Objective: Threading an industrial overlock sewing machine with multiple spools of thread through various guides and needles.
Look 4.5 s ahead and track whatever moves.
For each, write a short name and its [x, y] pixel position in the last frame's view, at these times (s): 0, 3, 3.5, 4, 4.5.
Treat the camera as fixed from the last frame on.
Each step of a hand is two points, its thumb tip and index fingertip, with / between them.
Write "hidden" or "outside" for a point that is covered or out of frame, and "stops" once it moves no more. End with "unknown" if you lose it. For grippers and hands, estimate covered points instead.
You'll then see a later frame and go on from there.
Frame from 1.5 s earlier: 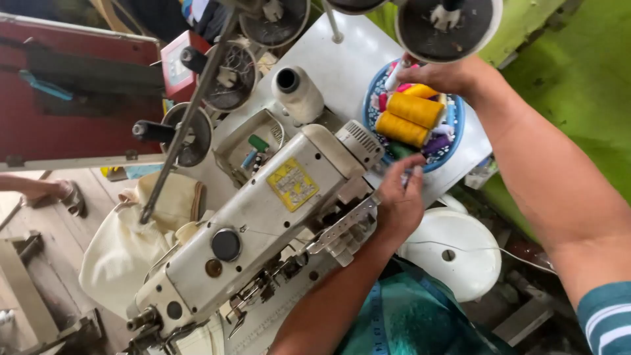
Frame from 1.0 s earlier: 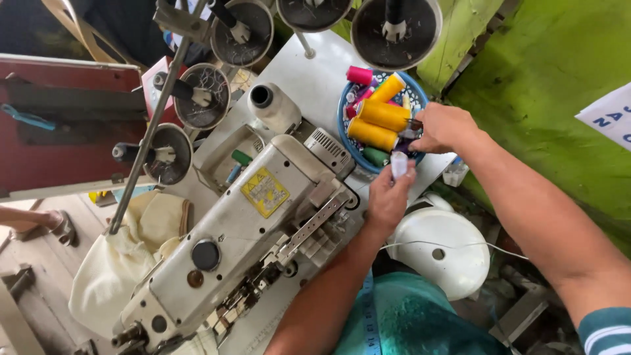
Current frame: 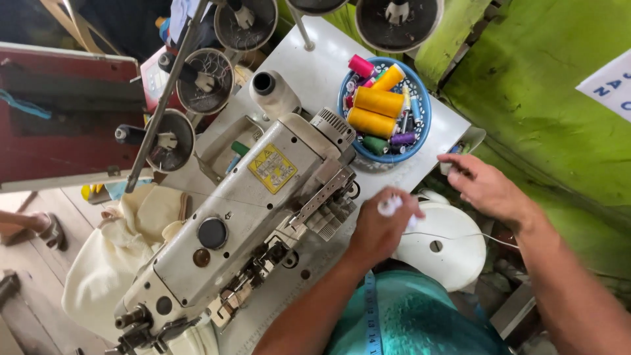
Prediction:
thin white thread spool: [389, 206] hidden hidden [331, 299] [414, 24]
right hand: [446, 174]/[433, 163] outside outside outside outside

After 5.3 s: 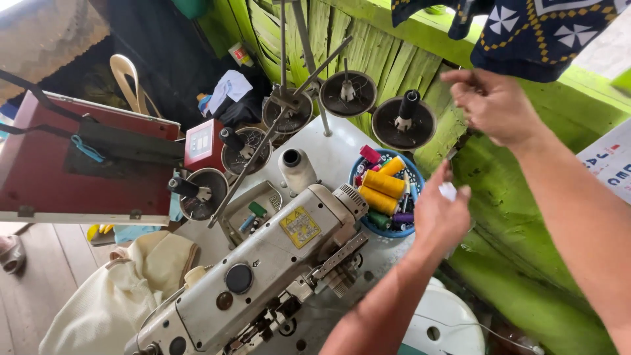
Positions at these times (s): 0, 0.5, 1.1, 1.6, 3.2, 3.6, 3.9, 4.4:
black thread snips: hidden hidden [454, 168] [514, 187] [522, 236] [481, 276] [588, 245] [503, 209]
thick white thread spool: hidden hidden [417, 212] [454, 192] [494, 229] [449, 260] [469, 242] [466, 206]
thin white thread spool: [448, 191] [449, 294] [400, 219] [430, 212] hidden [419, 286] [442, 259] hidden
thin white thread spool: hidden hidden [422, 257] [447, 234] hidden [413, 313] [438, 285] hidden
black thread spool: [408, 105] [454, 57] hidden hidden [412, 202] stops
left hand: [466, 188]/[442, 159] [441, 305]/[450, 277] [426, 216]/[418, 195] [440, 182]/[441, 171] outside/[372, 353] [430, 250]/[439, 246] [451, 230]/[468, 220] [474, 213]/[472, 194]
right hand: [453, 88]/[441, 85] [442, 62]/[443, 58] [432, 176]/[422, 174] [486, 191]/[482, 194] [499, 257]/[485, 254] [455, 276]/[452, 258] [544, 253]/[536, 258] [470, 214]/[469, 205]

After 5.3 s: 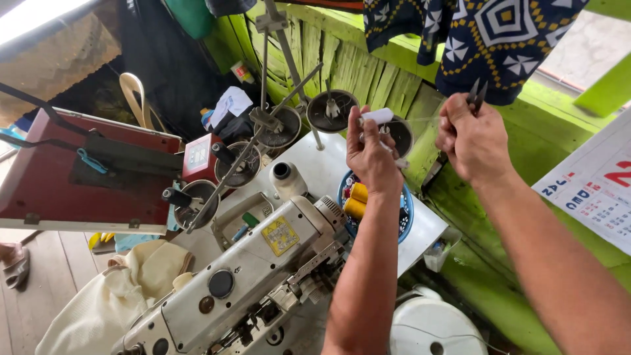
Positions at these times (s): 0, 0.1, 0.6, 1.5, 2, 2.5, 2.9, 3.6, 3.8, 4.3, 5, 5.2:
black thread snips: [476, 97] [469, 104] [465, 105] outside [499, 42] [492, 64] outside [519, 51] [547, 27] [494, 2] [461, 12] [448, 33]
thick white thread spool: [376, 117] [375, 105] [386, 104] hidden hidden hidden hidden hidden hidden hidden hidden hidden
thin white thread spool: hidden hidden hidden hidden hidden hidden hidden [434, 98] [411, 111] [439, 135] [416, 142] [413, 139]
thin white thread spool: hidden hidden hidden hidden hidden [423, 123] [421, 125] [437, 127] [418, 137] [436, 161] [445, 166] [441, 164]
left hand: [366, 120]/[355, 107] [373, 107]/[358, 93] [393, 103]/[380, 85] [388, 92]/[386, 76] [434, 38]/outside [417, 48]/[432, 50] [414, 54]/[428, 56] [435, 47]/[450, 24] [407, 55]/[422, 41] [447, 78]/[454, 48] [427, 75]/[440, 74] [425, 75]/[437, 72]
right hand: [452, 93]/[442, 111] [444, 102]/[436, 118] [441, 103]/[435, 117] outside/[442, 15] [456, 53]/[454, 68] [454, 71]/[454, 82] outside/[477, 11] [470, 59]/[468, 67] [494, 30]/[491, 56] [434, 22]/[450, 35] [458, 8]/[397, 18] outside/[388, 28]

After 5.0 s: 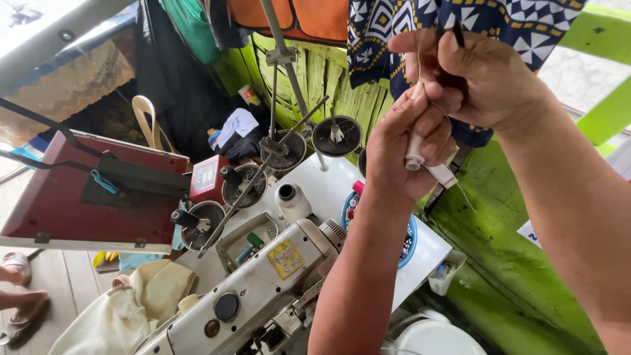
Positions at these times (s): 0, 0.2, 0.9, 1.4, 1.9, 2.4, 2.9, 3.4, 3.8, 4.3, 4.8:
black thread snips: [452, 41] [441, 59] [456, 24] [457, 44] [495, 45] [457, 42] [489, 41] [493, 48] [478, 53] [476, 30] [469, 39]
thin white thread spool: [415, 153] [412, 151] [418, 145] [411, 149] [413, 146] [397, 141] hidden hidden hidden hidden [399, 123]
thin white thread spool: [442, 175] [438, 173] [425, 165] [428, 171] [410, 169] [400, 167] hidden hidden hidden hidden [407, 145]
left hand: [424, 94]/[435, 94] [422, 94]/[432, 92] [422, 87]/[438, 91] [420, 88]/[440, 92] [429, 84]/[447, 90] [414, 83]/[431, 91] [411, 82]/[412, 86] [411, 83]/[415, 87] [423, 79]/[430, 65] [414, 83]/[423, 68] [398, 73]/[412, 80]
right hand: [448, 38]/[396, 46] [445, 31]/[389, 54] [396, 54]/[425, 41] [425, 67]/[425, 77] [476, 52]/[447, 65] [422, 66]/[424, 77] [467, 61]/[471, 90] [461, 64]/[469, 92] [436, 71]/[450, 85] [435, 41]/[439, 65] [432, 56]/[413, 71]

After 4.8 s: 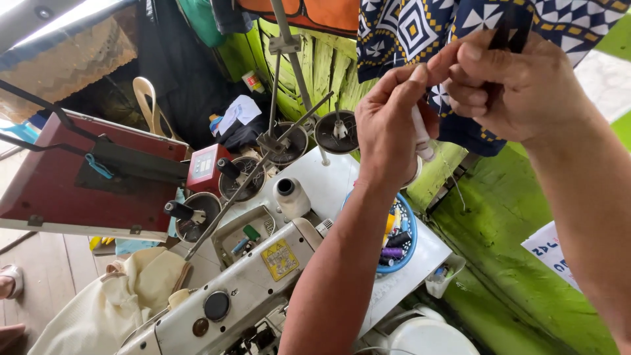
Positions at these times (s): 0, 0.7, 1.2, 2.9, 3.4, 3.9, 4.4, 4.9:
black thread snips: [508, 35] [547, 40] [550, 27] hidden hidden [239, 180] [231, 196] [247, 196]
thin white thread spool: [419, 126] [407, 127] [423, 94] hidden hidden hidden hidden hidden
thin white thread spool: [426, 152] [431, 152] [431, 116] hidden hidden hidden hidden hidden
black thread spool: [229, 169] [229, 169] [229, 169] [229, 169] [227, 162] [239, 188] hidden hidden
left hand: [423, 71]/[437, 79] [393, 70]/[415, 68] [408, 44]/[424, 37] outside [225, 165]/[227, 151] [234, 194]/[248, 200] [240, 209]/[257, 215] [234, 212]/[249, 220]
right hand: [463, 53]/[438, 68] [513, 50]/[496, 69] [521, 30]/[502, 58] unknown

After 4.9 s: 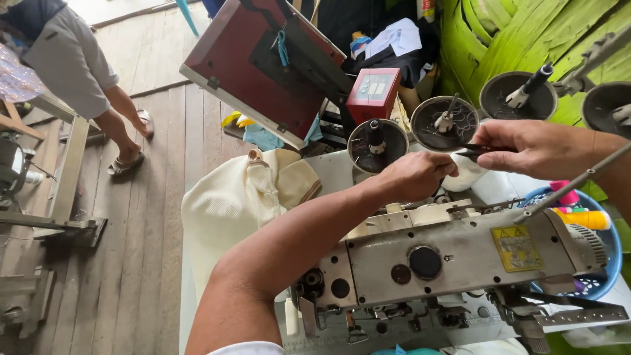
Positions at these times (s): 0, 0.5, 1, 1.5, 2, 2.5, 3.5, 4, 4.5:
black thread snips: [475, 151] [467, 146] [437, 131] [411, 119] [382, 112] hidden hidden hidden [560, 169]
thin white thread spool: hidden hidden hidden hidden hidden hidden [442, 152] [387, 119] [377, 94]
thin white thread spool: hidden hidden hidden hidden hidden hidden [420, 171] [354, 146] hidden
black thread spool: [375, 133] [375, 133] [375, 133] [370, 131] [371, 128] [393, 128] hidden hidden hidden
left hand: [452, 163]/[456, 177] [451, 166]/[455, 179] [444, 164]/[447, 178] [378, 141]/[365, 105] [385, 136]/[375, 125] [405, 147]/[409, 117] [467, 140]/[467, 151] [403, 114]/[407, 92] [397, 105]/[388, 86]
right hand: [478, 162]/[479, 162] [470, 158]/[466, 155] [454, 147]/[454, 157] [415, 133]/[410, 128] [383, 123]/[386, 120] [450, 115]/[450, 116] [546, 265]/[554, 240] [568, 221]/[569, 210] [560, 185]/[554, 177]

